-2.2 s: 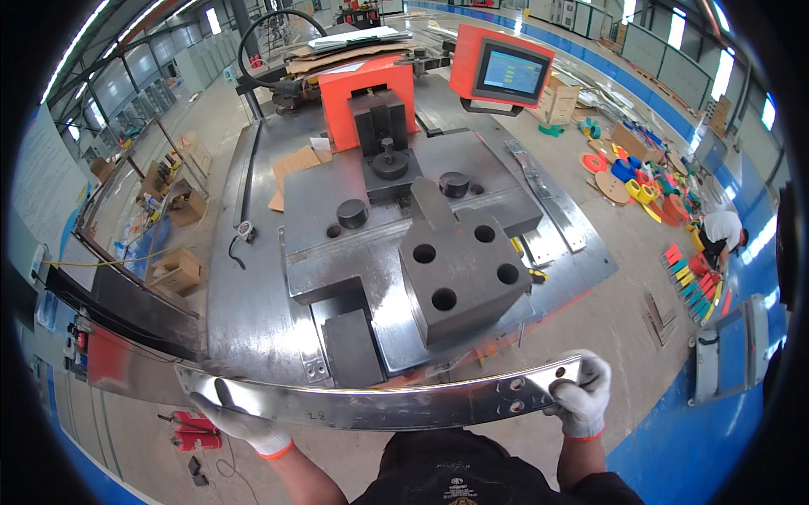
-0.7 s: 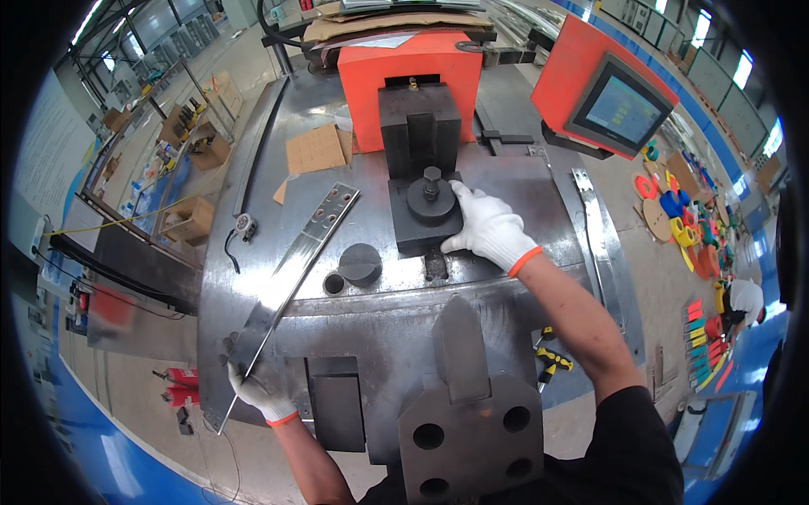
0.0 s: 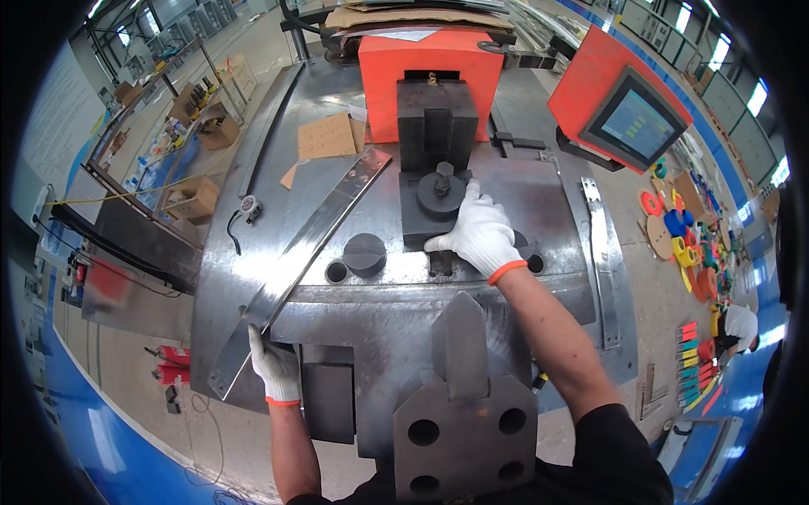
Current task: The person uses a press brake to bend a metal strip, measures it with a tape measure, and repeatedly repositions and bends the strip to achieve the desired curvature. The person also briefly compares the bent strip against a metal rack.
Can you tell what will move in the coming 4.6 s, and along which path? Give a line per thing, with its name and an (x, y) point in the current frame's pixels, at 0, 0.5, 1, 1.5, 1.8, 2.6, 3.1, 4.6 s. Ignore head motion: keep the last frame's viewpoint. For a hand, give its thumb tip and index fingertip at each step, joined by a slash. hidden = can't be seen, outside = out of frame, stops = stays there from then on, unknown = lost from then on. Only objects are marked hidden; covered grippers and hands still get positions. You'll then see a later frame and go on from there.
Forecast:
left hand: (248, 327)/(259, 306) (272, 354)/(266, 341) (409, 185)/(393, 195) (401, 173)/(389, 187) (396, 174)/(383, 180) (407, 185)/(394, 187) (405, 193)/(392, 192) (411, 181)/(396, 193)
right hand: (429, 248)/(478, 183) (445, 237)/(473, 180) (479, 204)/(468, 189) (444, 179)/(450, 189) (442, 168)/(450, 183) (449, 169)/(455, 176) (483, 209)/(462, 186) (479, 207)/(470, 196)

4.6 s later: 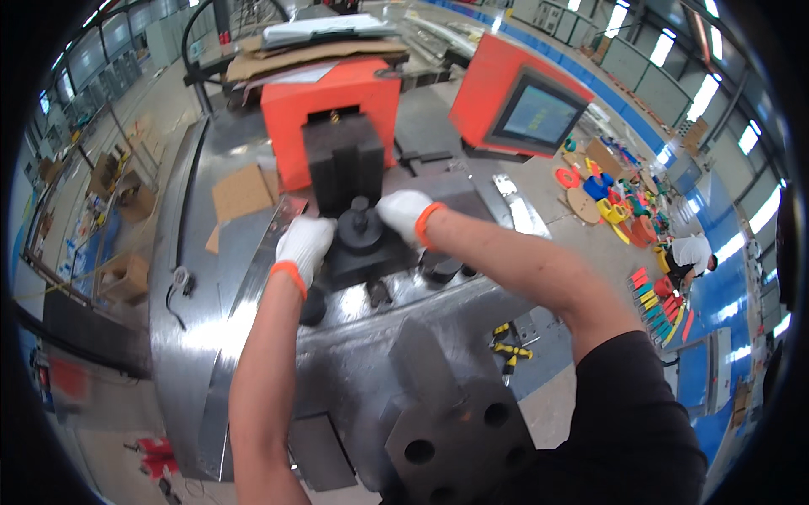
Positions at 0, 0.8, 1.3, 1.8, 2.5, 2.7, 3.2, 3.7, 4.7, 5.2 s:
flat shiny metal strip with holes: (240, 322) (240, 322) (240, 322) (240, 322) (242, 316) (237, 324) (230, 341) (236, 334) (311, 294) (317, 292)
left hand: (332, 224)/(319, 239) (329, 229)/(309, 236) (332, 224)/(319, 238) (251, 318)/(222, 285) (217, 399)/(198, 369) (211, 404)/(195, 380) (173, 388)/(168, 362) (173, 376)/(174, 348) (232, 324)/(246, 287) (236, 327)/(246, 287)
right hand: (402, 232)/(390, 224) (365, 209)/(367, 208) (393, 228)/(389, 219) (386, 201)/(407, 212) (383, 201)/(406, 212) (386, 201)/(409, 209) (387, 198)/(409, 205) (387, 201)/(410, 206) (383, 217)/(406, 216) (437, 287)/(424, 233)

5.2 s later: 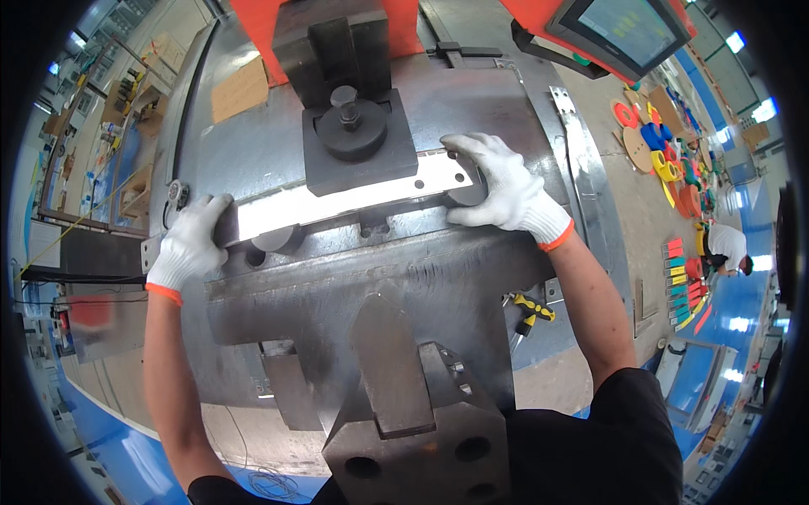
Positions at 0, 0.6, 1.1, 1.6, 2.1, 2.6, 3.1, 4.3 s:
tape measure with green blade: (177, 193) (177, 193) (177, 193) (183, 205) (120, 363) (361, 456) (380, 286) (135, 310)
left hand: (214, 248)/(225, 202) (146, 268)/(124, 237) (183, 244)/(163, 219) (193, 204)/(180, 190) (110, 363)/(113, 349) (289, 356)/(245, 367) (366, 340)/(296, 179) (157, 252)/(158, 240)
right hand: (454, 214)/(447, 140) (530, 222)/(538, 163) (565, 229)/(572, 194) (562, 232)/(573, 201) (543, 221)/(538, 195) (353, 366)/(326, 295) (352, 270)/(350, 215) (534, 145)/(528, 133)

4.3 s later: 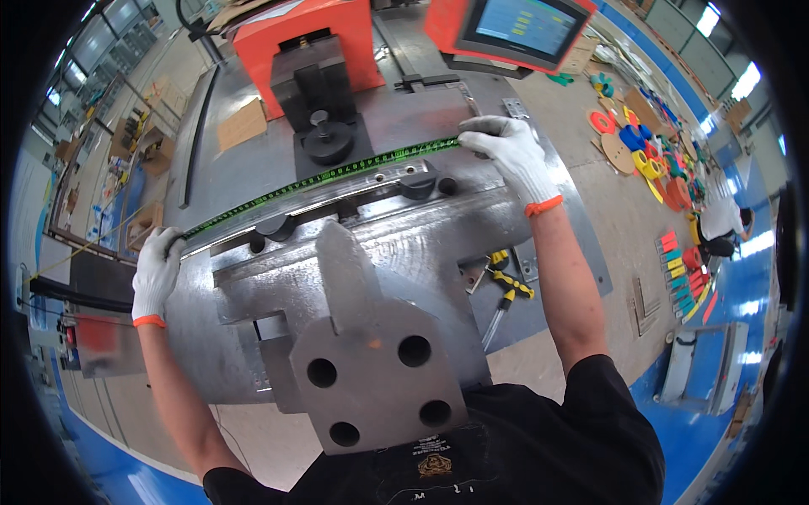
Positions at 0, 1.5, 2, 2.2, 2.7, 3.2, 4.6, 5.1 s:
tape measure with green blade: (167, 249) (261, 378) (603, 383) (618, 356) (624, 275) (591, 202) (585, 195) (584, 198)
left hand: (178, 243)/(179, 234) (168, 337)/(167, 311) (578, 365)/(571, 369) (594, 340)/(589, 346) (595, 271)/(592, 275) (565, 204)/(560, 211) (556, 201)/(557, 213) (555, 201)/(557, 213)
right hand: (466, 138)/(464, 131) (597, 216)/(597, 198) (650, 248)/(647, 240) (638, 230)/(631, 222) (577, 158)/(567, 157) (516, 100)/(508, 100) (503, 108)/(491, 107) unknown

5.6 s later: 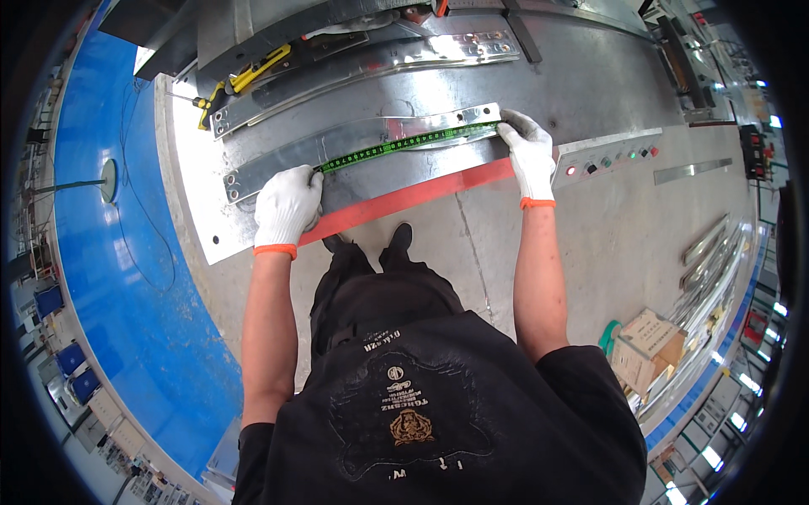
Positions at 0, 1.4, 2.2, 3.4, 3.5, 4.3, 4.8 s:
tape measure with green blade: (306, 212) (107, 239) hidden outside outside outside outside
left hand: (318, 173)/(310, 183) (101, 222)/(102, 224) unknown
right hand: (500, 125)/(503, 111) (148, 169)/(147, 156) outside outside outside outside outside

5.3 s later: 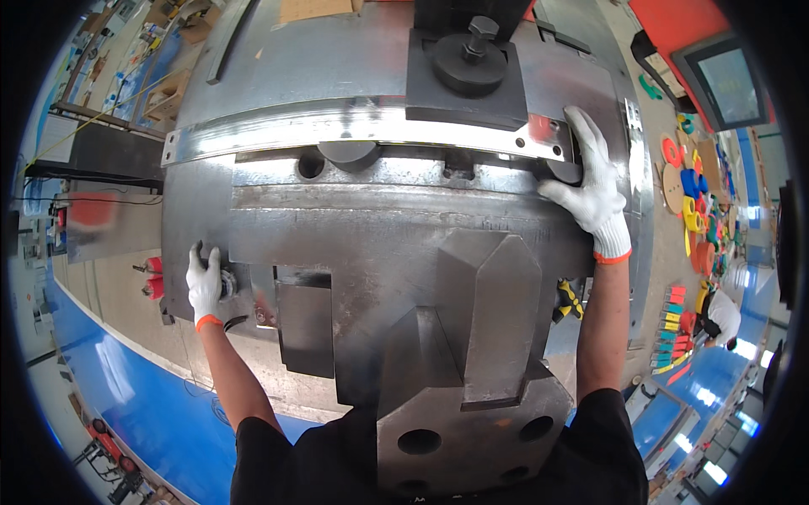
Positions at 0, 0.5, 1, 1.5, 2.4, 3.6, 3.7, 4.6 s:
left hand: (214, 251)/(198, 243) (263, 103)/(255, 82) (303, 97)/(287, 108) stops
right hand: (535, 187)/(569, 109) (530, 192)/(552, 106) (520, 166)/(535, 110) (519, 165)/(535, 109) (519, 167)/(536, 109) stops

